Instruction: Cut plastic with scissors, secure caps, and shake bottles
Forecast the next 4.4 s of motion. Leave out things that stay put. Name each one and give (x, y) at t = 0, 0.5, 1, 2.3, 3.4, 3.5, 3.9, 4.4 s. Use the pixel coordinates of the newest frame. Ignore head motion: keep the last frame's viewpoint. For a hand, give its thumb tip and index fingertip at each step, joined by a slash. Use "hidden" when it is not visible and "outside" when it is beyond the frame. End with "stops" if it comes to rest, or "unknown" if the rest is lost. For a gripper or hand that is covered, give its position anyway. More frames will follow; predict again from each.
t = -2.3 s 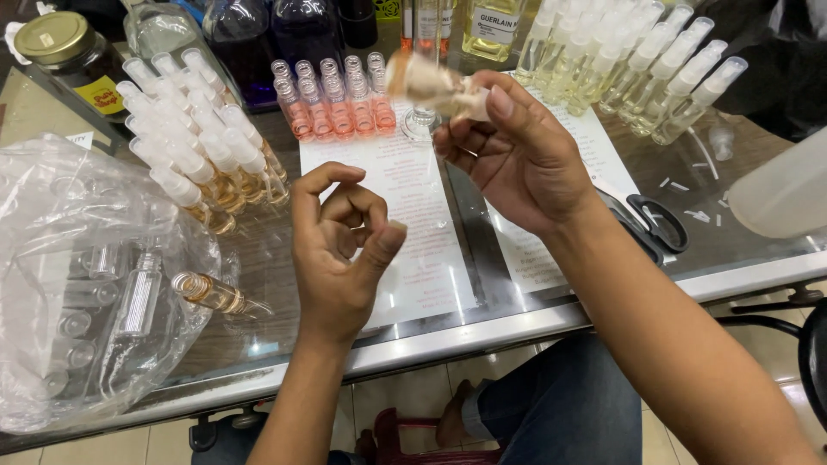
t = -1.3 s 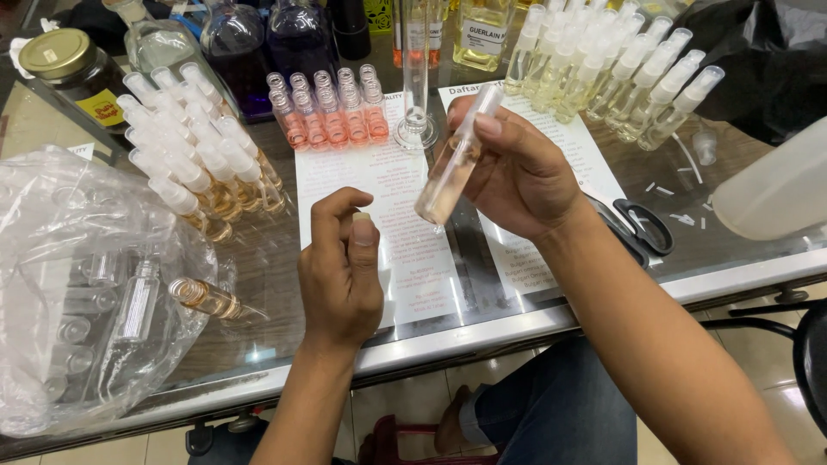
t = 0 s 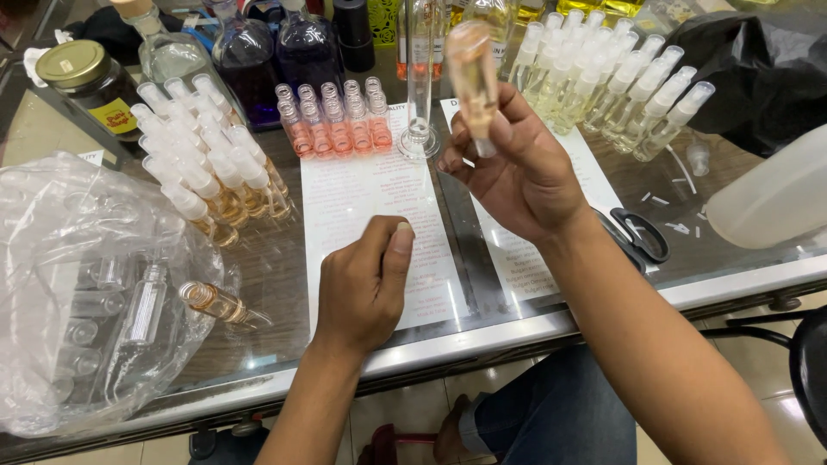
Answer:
capped amber perfume spray bottle: (474, 85) (279, 226) (263, 156) (266, 185) stops
small glass bottle of amber perfume: (215, 302) (215, 302) (215, 302) (293, 250) (424, 247) (430, 247) (421, 243) (414, 248)
left hand: (401, 236)/(407, 246) (436, 272)/(422, 288) (436, 261)/(424, 276) (442, 294)/(431, 305) (442, 256)/(416, 261) (445, 260)/(426, 252) (441, 247)/(418, 241) (429, 243)/(408, 256)
right hand: (495, 131)/(485, 98) (283, 232)/(269, 208) (255, 193)/(230, 199) (294, 254)/(302, 241) (439, 248)/(423, 241) (435, 252)/(420, 227) (619, 182)/(623, 177) (706, 202)/(694, 169)

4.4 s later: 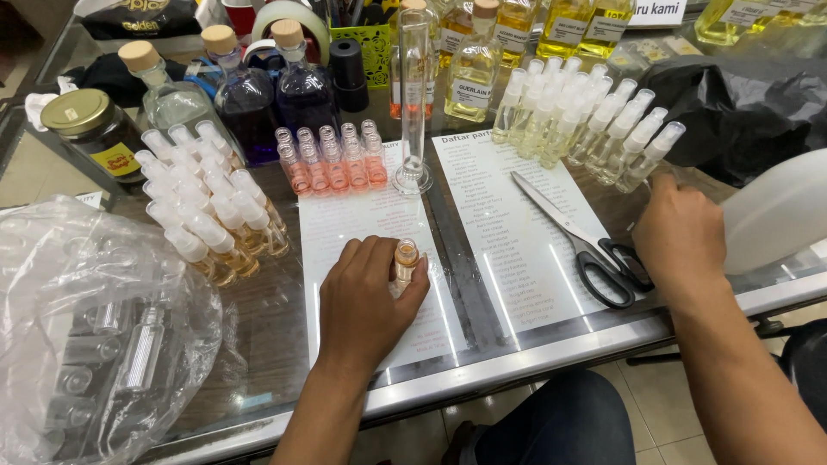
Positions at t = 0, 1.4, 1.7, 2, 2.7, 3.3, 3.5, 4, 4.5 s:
white spray cap with plastic tube: hidden (421, 366) (482, 360) (488, 331) (474, 295) hidden hidden hidden hidden
black-handled scissors: (584, 245) (584, 245) (584, 245) (584, 245) (586, 239) (678, 283) (563, 366) (522, 360) (527, 360)
left hand: (419, 260)/(399, 273) (467, 415)/(415, 298) (487, 356)/(482, 358) (491, 335)/(498, 346) (500, 278)/(506, 301) (501, 278)/(505, 298) (504, 280)/(507, 299) (510, 290)/(512, 309) (510, 291)/(514, 312)
right hand: (672, 217)/(660, 187) (510, 376)/(505, 339) (517, 353)/(514, 322) (519, 322)/(516, 316) (604, 280)/(605, 238) (651, 341)/(654, 323) (542, 428)/(547, 410) (507, 409)/(512, 410) (509, 399)/(512, 412)

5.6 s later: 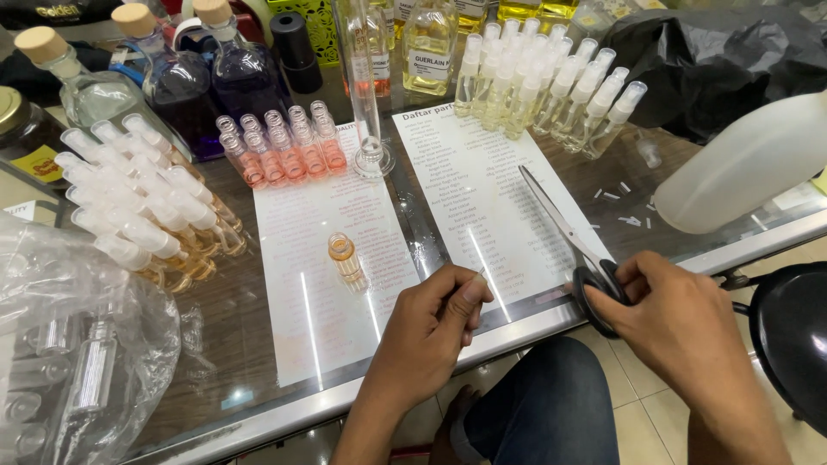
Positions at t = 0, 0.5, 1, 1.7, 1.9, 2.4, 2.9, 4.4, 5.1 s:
small glass bottle of amber perfume: (345, 257) (345, 257) (345, 257) (349, 252) (350, 252) (347, 260) (351, 256) (343, 264) (349, 304)
white spray cap with plastic tube: hidden (476, 344) (544, 270) (355, 226) (347, 233) (349, 235) (351, 237) (345, 238) (353, 279)
black-handled scissors: (581, 256) (559, 227) stops
left hand: (478, 283)/(489, 310) (478, 302)/(513, 331) (382, 287)/(331, 236) (367, 251)/(367, 245) (366, 248)/(369, 257) (363, 256)/(364, 254) (367, 255)/(364, 242) (360, 263)/(349, 240) (394, 297)/(392, 269)
right hand: (585, 291)/(622, 300) (565, 320)/(553, 294) (539, 289)/(546, 251) (368, 237)/(341, 216) (385, 219)/(337, 237) (375, 231)/(379, 242) (395, 226)/(364, 235) (345, 251)/(360, 222) (357, 301)/(338, 297)

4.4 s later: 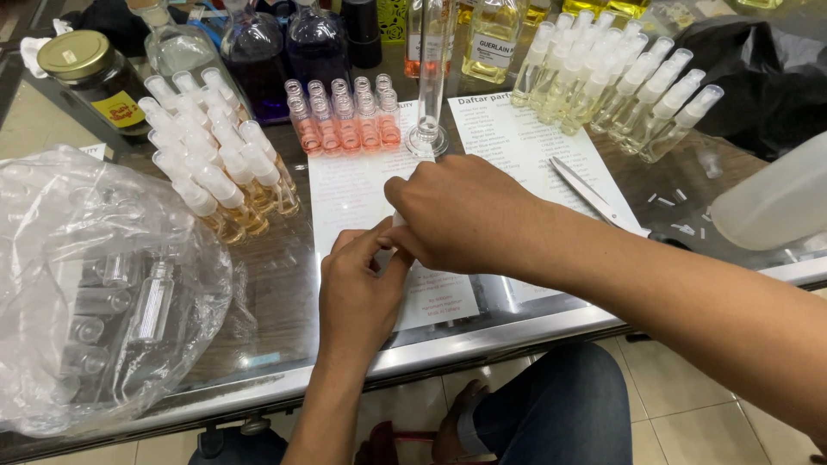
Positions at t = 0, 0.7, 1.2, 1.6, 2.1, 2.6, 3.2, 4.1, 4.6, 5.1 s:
small glass bottle of amber perfume: (392, 247) (397, 287) (390, 289) (398, 304) hidden hidden (351, 279) (515, 131) (445, 319) (323, 224)
white spray cap with plastic tube: (399, 221) (415, 262) (398, 271) (406, 282) (407, 283) (409, 274) (356, 246) (524, 194) (485, 241) (376, 211)
left hand: (408, 248)/(399, 224) (441, 285)/(441, 257) (408, 279)/(412, 287) (442, 305)/(445, 276) (444, 307)/(455, 273) (433, 292)/(432, 286) (390, 276)/(384, 251) (250, 281)/(271, 320) (246, 285)/(276, 312) (231, 277)/(244, 283)
right hand: (399, 234)/(415, 207) (415, 284)/(396, 277) (388, 290)/(386, 271) (403, 313)/(366, 301) (392, 308)/(389, 317) (390, 286)/(386, 304) (339, 275)/(331, 260) (543, 187)/(511, 143) (478, 258)/(451, 253) (354, 232)/(350, 200)

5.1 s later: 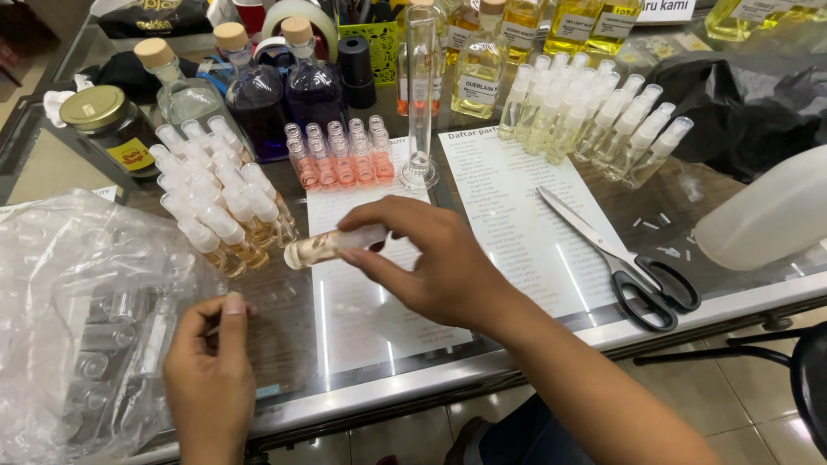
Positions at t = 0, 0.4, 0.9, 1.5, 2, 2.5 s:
small glass bottle of amber perfume: (317, 249) (272, 259) (263, 252) stops
white spray cap with plastic tube: (364, 236) (306, 232) (246, 227) (239, 232) stops
glass graduated cylinder: (420, 98) (420, 98) (420, 98) (420, 98) (405, 102) (437, 86)
left hand: (234, 302)/(246, 308) (211, 304)/(214, 306) (217, 309)/(217, 307) (230, 316)/(214, 308) (349, 334)/(344, 316) (353, 333)/(353, 321)
right hand: (346, 256)/(342, 227) (285, 253)/(268, 247) (279, 234)/(238, 214) (398, 269)/(401, 237) (384, 156)/(408, 102) (421, 159)/(425, 146)

